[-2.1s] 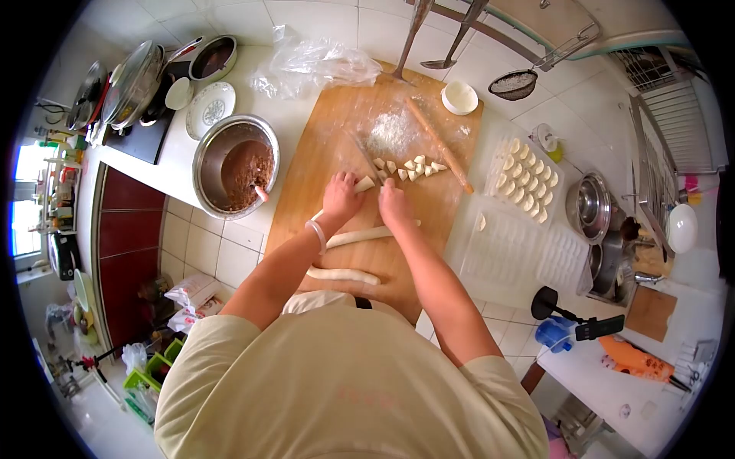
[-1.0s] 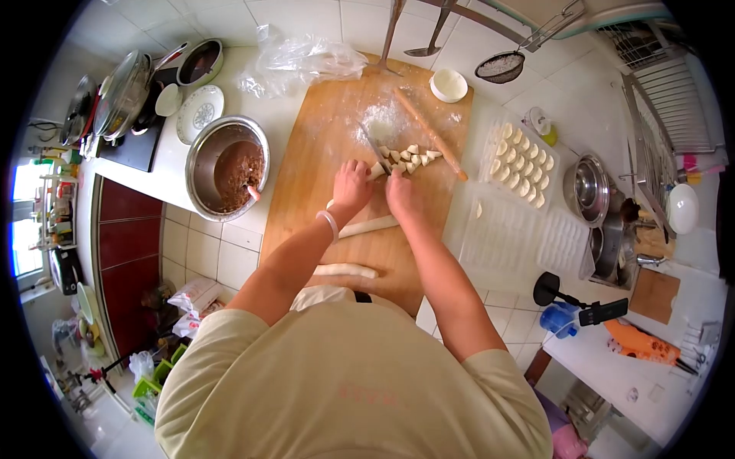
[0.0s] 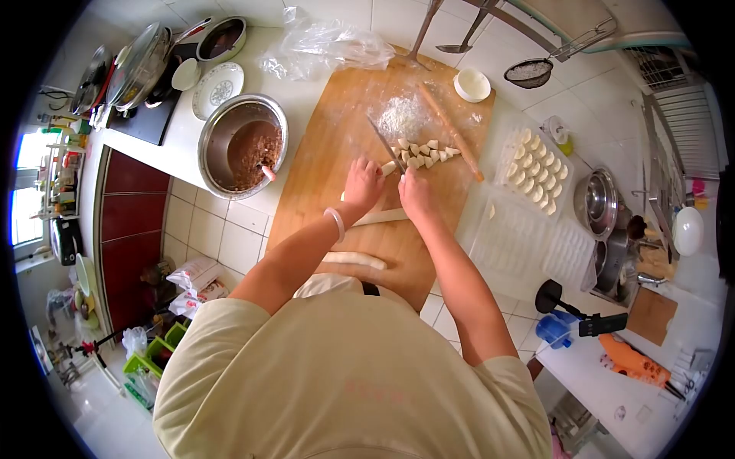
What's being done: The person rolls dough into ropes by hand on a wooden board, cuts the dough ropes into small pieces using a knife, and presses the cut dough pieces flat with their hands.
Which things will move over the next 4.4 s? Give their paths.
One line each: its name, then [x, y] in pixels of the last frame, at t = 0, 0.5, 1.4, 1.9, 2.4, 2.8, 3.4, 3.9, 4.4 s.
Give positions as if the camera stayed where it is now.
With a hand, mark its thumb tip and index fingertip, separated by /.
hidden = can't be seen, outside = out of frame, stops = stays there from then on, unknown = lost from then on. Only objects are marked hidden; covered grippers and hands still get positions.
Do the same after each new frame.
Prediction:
kitchen knife with black handle: [395, 160] [388, 159] [393, 158] [376, 153] [367, 159] [367, 162] [355, 170] [407, 156] [454, 220]
short dough rope: [365, 182] [354, 181] [360, 172] [353, 171] [349, 169] [350, 177] [342, 175] [375, 150] hidden
long curved dough rope: [359, 220] [359, 220] [359, 220] [359, 220] [359, 220] [359, 220] [359, 220] [359, 220] [331, 234]
left hand: [379, 175]/[376, 170] [368, 173]/[363, 165] [375, 171]/[370, 163] [365, 167]/[362, 160] [356, 167]/[350, 163] [357, 178]/[352, 170] [345, 178]/[339, 173] [382, 154]/[378, 149] [355, 215]/[351, 200]
right hand: [400, 179]/[407, 179] [392, 174]/[398, 175] [400, 172]/[406, 171] [386, 167]/[392, 168] [377, 172]/[384, 173] [377, 178]/[383, 178] [367, 186]/[374, 185] [407, 176]/[412, 179] [448, 235]/[455, 237]

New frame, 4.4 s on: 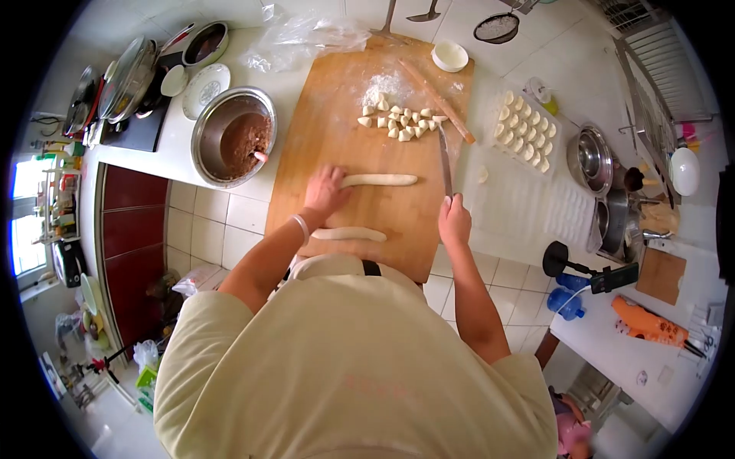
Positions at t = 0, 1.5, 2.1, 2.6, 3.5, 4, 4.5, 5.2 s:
kitchen knife with black handle: [448, 184] [405, 178] [399, 175] [395, 169] [388, 170] [380, 170] [378, 181] [418, 179]
long curved dough rope: [322, 186] [316, 193] [313, 195] [311, 199] [306, 203] [304, 206] [303, 212] [316, 202]
left hand: [350, 189]/[344, 175] [379, 168]/[376, 156] [371, 159]/[368, 150] [372, 167]/[369, 158] [362, 167]/[360, 159] [362, 168]/[360, 158] [362, 179]/[363, 173] [383, 164]/[381, 156]
right hand: [444, 199]/[452, 201] [410, 192]/[417, 196] [403, 190]/[410, 193] [399, 185]/[405, 188] [392, 185]/[398, 188] [385, 182]/[391, 187] [384, 195]/[391, 198] [421, 194]/[428, 197]

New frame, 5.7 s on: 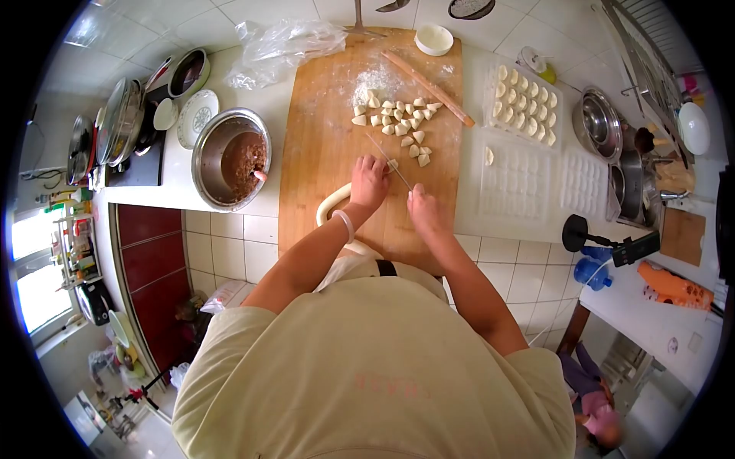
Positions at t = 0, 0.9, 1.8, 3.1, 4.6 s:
kitchen knife with black handle: [405, 181] [389, 172] [382, 172] [439, 188] [427, 191]
left hand: [384, 175]/[385, 169] [373, 169]/[368, 161] [367, 182]/[365, 174] [433, 127]/[438, 107] [335, 144]/[322, 123]
right hand: [408, 194]/[417, 197] [395, 185]/[402, 189] [388, 185]/[396, 189] [425, 210]/[444, 193] [421, 40]/[417, 41]

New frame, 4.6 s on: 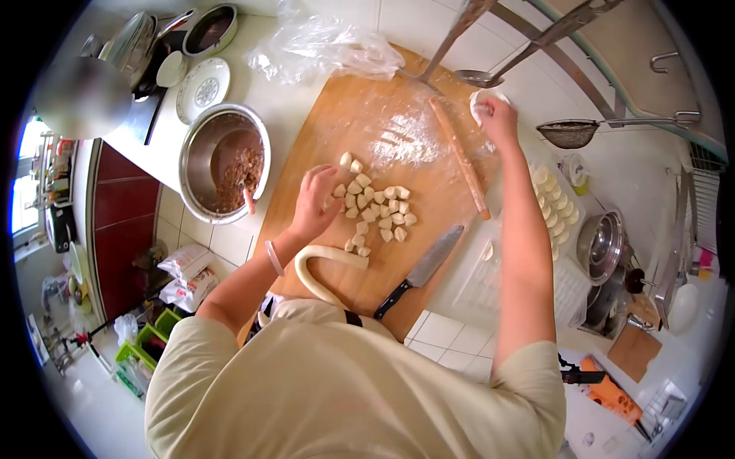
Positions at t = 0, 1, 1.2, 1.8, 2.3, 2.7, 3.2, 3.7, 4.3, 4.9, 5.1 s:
kitchen knife with black handle: [418, 275] [418, 275] [418, 275] [418, 275] [418, 275] [418, 275] [445, 236] [457, 217] stops
left hand: [340, 199]/[334, 169] [395, 187]/[402, 158] [389, 170]/[395, 146] [392, 191]/[400, 159] [379, 226]/[401, 198] [413, 232]/[434, 221] [401, 177]/[413, 162] [373, 211]/[377, 199] [330, 215]/[323, 195] stops
right hand: [479, 108]/[475, 106] [409, 179]/[412, 160] [417, 154]/[412, 137] [412, 194]/[426, 169] [394, 229]/[405, 194] [406, 269]/[416, 257] [427, 263]/[432, 248] [414, 173]/[408, 160] [402, 214]/[411, 202] [397, 217]/[403, 204] [401, 214]/[409, 203]

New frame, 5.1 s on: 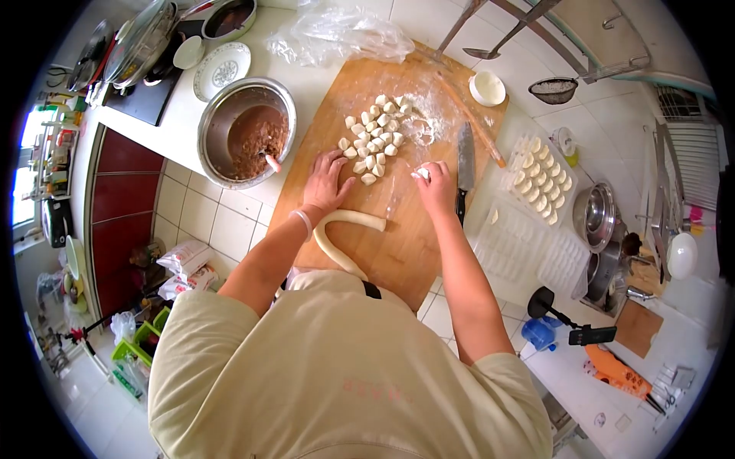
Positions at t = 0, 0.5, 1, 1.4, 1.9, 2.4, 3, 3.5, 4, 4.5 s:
small dough piece: [423, 173] [422, 178] [420, 178] [418, 179] [367, 177] [359, 183] [349, 191] stops
small dough piece: hidden hidden hidden hidden hidden [434, 142] [429, 168] [429, 174] [395, 187] [358, 202]
left hand: [352, 178]/[345, 159] [352, 179]/[345, 159] [355, 179]/[347, 158] [356, 179]/[350, 158] [370, 204]/[372, 193] [375, 185]/[382, 173] [347, 169]/[344, 161] stops
right hand: [416, 178]/[422, 167] [412, 182]/[424, 164] [403, 153]/[429, 134] [421, 177]/[425, 166] [374, 177]/[370, 169] [434, 147]/[435, 136] [424, 176]/[434, 165] [422, 177]/[428, 167] [408, 161]/[433, 142] [389, 163]/[388, 153]

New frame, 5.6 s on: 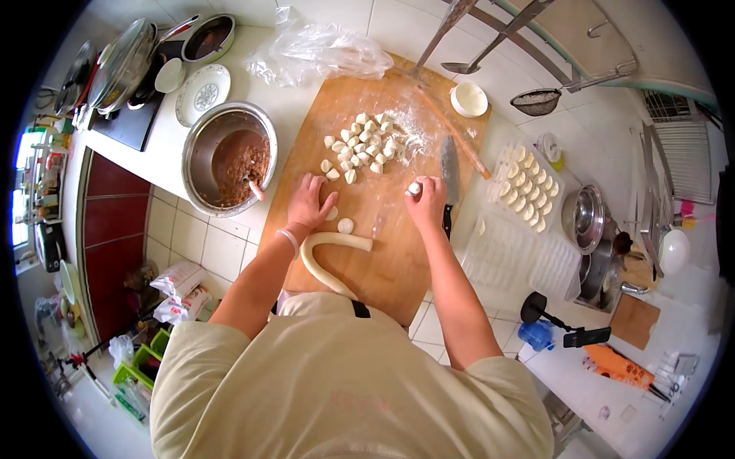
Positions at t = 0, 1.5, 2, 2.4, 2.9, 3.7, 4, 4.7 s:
small dough piece: [415, 188] [357, 221] stops
small dough piece: hidden [395, 164] [405, 187] [410, 195] [387, 198] [347, 202] stops
small dough piece: hidden hidden hidden hidden hidden [408, 171] [401, 153] [414, 190]
right hand: [410, 190]/[420, 173] [396, 167]/[397, 155] [401, 194]/[410, 182] [402, 199]/[411, 187] [392, 177]/[411, 155] [408, 175]/[409, 163] [401, 157]/[402, 144] [404, 195]/[418, 178]

